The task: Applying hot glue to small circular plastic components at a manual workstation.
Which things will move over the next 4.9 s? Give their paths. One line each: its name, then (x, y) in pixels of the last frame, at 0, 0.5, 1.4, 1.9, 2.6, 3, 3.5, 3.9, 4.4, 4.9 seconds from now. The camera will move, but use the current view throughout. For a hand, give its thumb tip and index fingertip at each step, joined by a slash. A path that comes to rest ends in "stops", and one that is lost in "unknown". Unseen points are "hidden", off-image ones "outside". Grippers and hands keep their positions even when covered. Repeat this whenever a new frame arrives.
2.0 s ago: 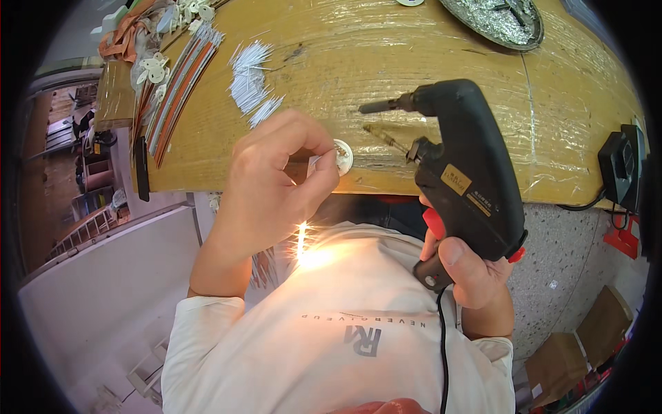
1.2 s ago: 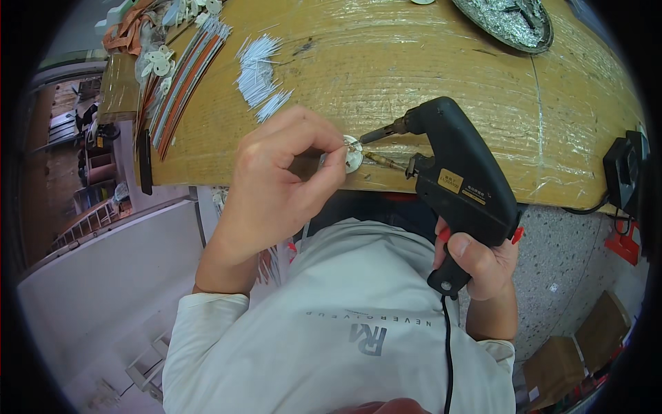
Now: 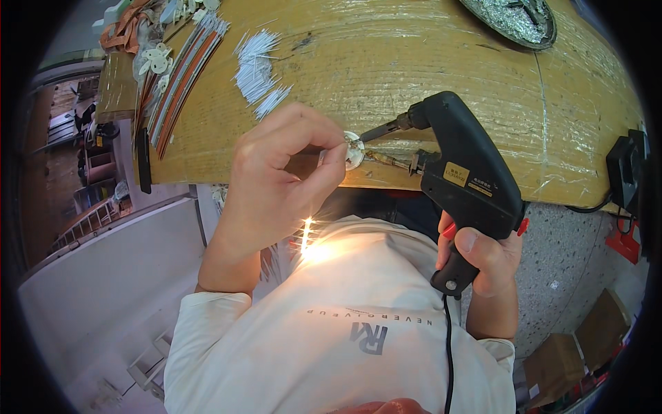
black soldering gun with red trigger: (469, 169) (470, 167) (495, 166) (522, 173) (475, 179) (587, 145) (575, 99) (567, 111) (557, 97) (545, 94)
white plastic disc with LED strip: (353, 150) (352, 150) (353, 152) (359, 192) (353, 217) (189, 212) (208, 204) hidden hidden hidden
left hand: (342, 154)/(343, 148) (340, 152)/(343, 147) (340, 158)/(339, 142) (370, 229)/(363, 158) (369, 247)/(371, 181) (197, 229)/(189, 188) (216, 206)/(204, 201) (233, 217)/(232, 205) outside outside
right hand: (463, 233)/(451, 199) (463, 233)/(453, 196) (485, 233)/(466, 188) (491, 258)/(444, 174) (447, 281)/(398, 203) (587, 207)/(538, 130) (578, 155)/(531, 104) (567, 163)/(522, 109) (548, 144)/(507, 103) (533, 140)/(495, 99)

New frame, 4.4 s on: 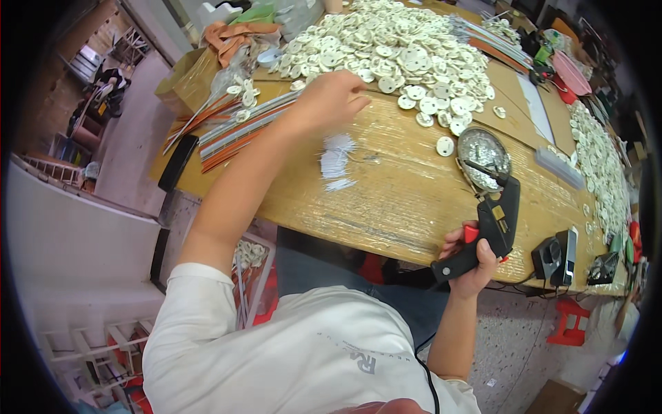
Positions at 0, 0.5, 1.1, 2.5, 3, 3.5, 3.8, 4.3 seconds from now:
left hand: (366, 100)/(365, 89) (395, 108)/(390, 98) (459, 104)/(456, 82) (381, 233)/(387, 221) (380, 235)/(380, 213) (386, 234)/(386, 218) (387, 232)/(385, 218) (378, 218)/(372, 202)

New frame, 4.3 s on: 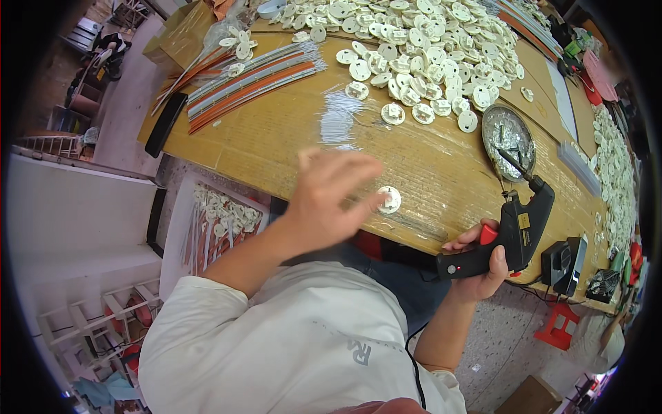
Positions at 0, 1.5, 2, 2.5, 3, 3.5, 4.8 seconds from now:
black soldering gun with red trigger: (522, 223) (497, 233) (455, 238) (486, 236) (487, 237) (486, 236) (455, 250)
short white wire: hidden hidden hidden (369, 218) (379, 221) (388, 224) (368, 199)
left hand: (384, 195)/(379, 176) (379, 220)/(380, 216) (382, 254)/(387, 251) (375, 216)/(374, 215) (386, 199)/(388, 196) (381, 223)/(379, 220) (372, 199)/(373, 197)
right hand: (506, 249)/(489, 216) (448, 244)/(461, 212) (402, 250)/(419, 224) (452, 267)/(462, 227) (456, 269)/(468, 227) (454, 267)/(464, 228) (438, 282)/(442, 276)

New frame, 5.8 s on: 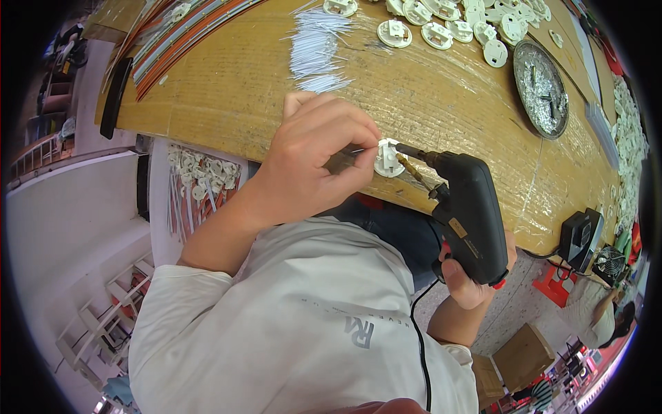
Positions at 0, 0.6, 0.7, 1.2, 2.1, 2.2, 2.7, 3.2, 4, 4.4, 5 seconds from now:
black soldering gun with red trigger: (468, 214) (492, 217) (497, 216) (509, 194) (526, 182) (527, 186) (524, 187) (523, 186) (505, 207) (482, 211) (480, 210)
short white wire: (361, 150) (361, 149) (363, 150) (375, 147) (371, 152) (371, 152) hidden hidden hidden hidden hidden
right hand: (448, 262)/(456, 234) (451, 268)/(473, 217) (453, 269)/(472, 215) (459, 245)/(447, 179) (496, 218)/(474, 158) (491, 219)/(476, 161) (492, 222)/(469, 158) (492, 222)/(471, 158) (466, 262)/(466, 210) (462, 256)/(465, 212) (462, 255)/(462, 216)

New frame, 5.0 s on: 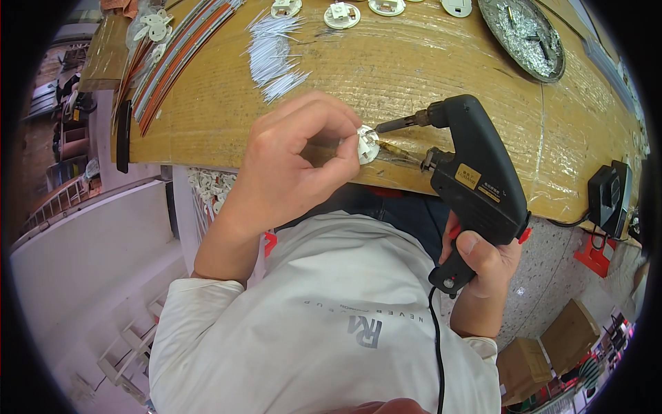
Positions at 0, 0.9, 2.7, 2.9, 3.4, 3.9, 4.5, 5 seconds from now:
black soldering gun with red trigger: (480, 179) (491, 174) (539, 149) (557, 138) (544, 149) (544, 150) (544, 152) (509, 133)
left hand: (351, 141)/(350, 139) (352, 140)/(350, 138) (375, 171)/(360, 130) (379, 159)/(371, 108) (300, 28)/(295, 19) (267, 16)/(270, 14) (221, 33)/(216, 30) (203, 31)/(204, 28)
right hand: (464, 234)/(463, 190) (479, 236)/(474, 183) (500, 203)/(464, 146) (530, 184)/(501, 136) (513, 192)/(490, 137) unknown

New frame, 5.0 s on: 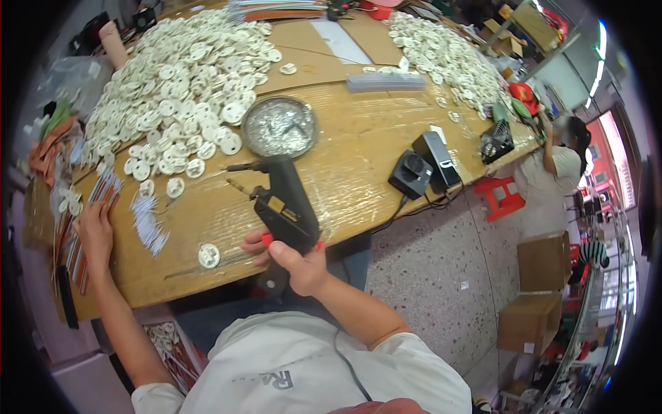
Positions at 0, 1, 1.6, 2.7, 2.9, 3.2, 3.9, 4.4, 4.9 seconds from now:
black soldering gun with red trigger: (287, 207) (282, 205) (295, 230) (285, 239) (282, 237) (311, 231) (297, 259) (295, 260) (305, 252)
thin LED filament strip: hidden hidden (232, 297) (228, 302) (232, 298) (208, 280) stops
left hand: (105, 206)/(105, 204) (81, 221)/(76, 207) (232, 306)/(232, 299) (243, 296)/(239, 284) (238, 296)/(235, 290) (213, 278)/(210, 276) stops
right hand: (276, 243)/(259, 230) (273, 241)/(259, 228) (264, 280)/(262, 243) (253, 283)/(251, 251) (255, 281)/(250, 250) (303, 268)/(297, 225) (298, 287)/(305, 279) (298, 289)/(306, 280) (304, 285)/(308, 276)

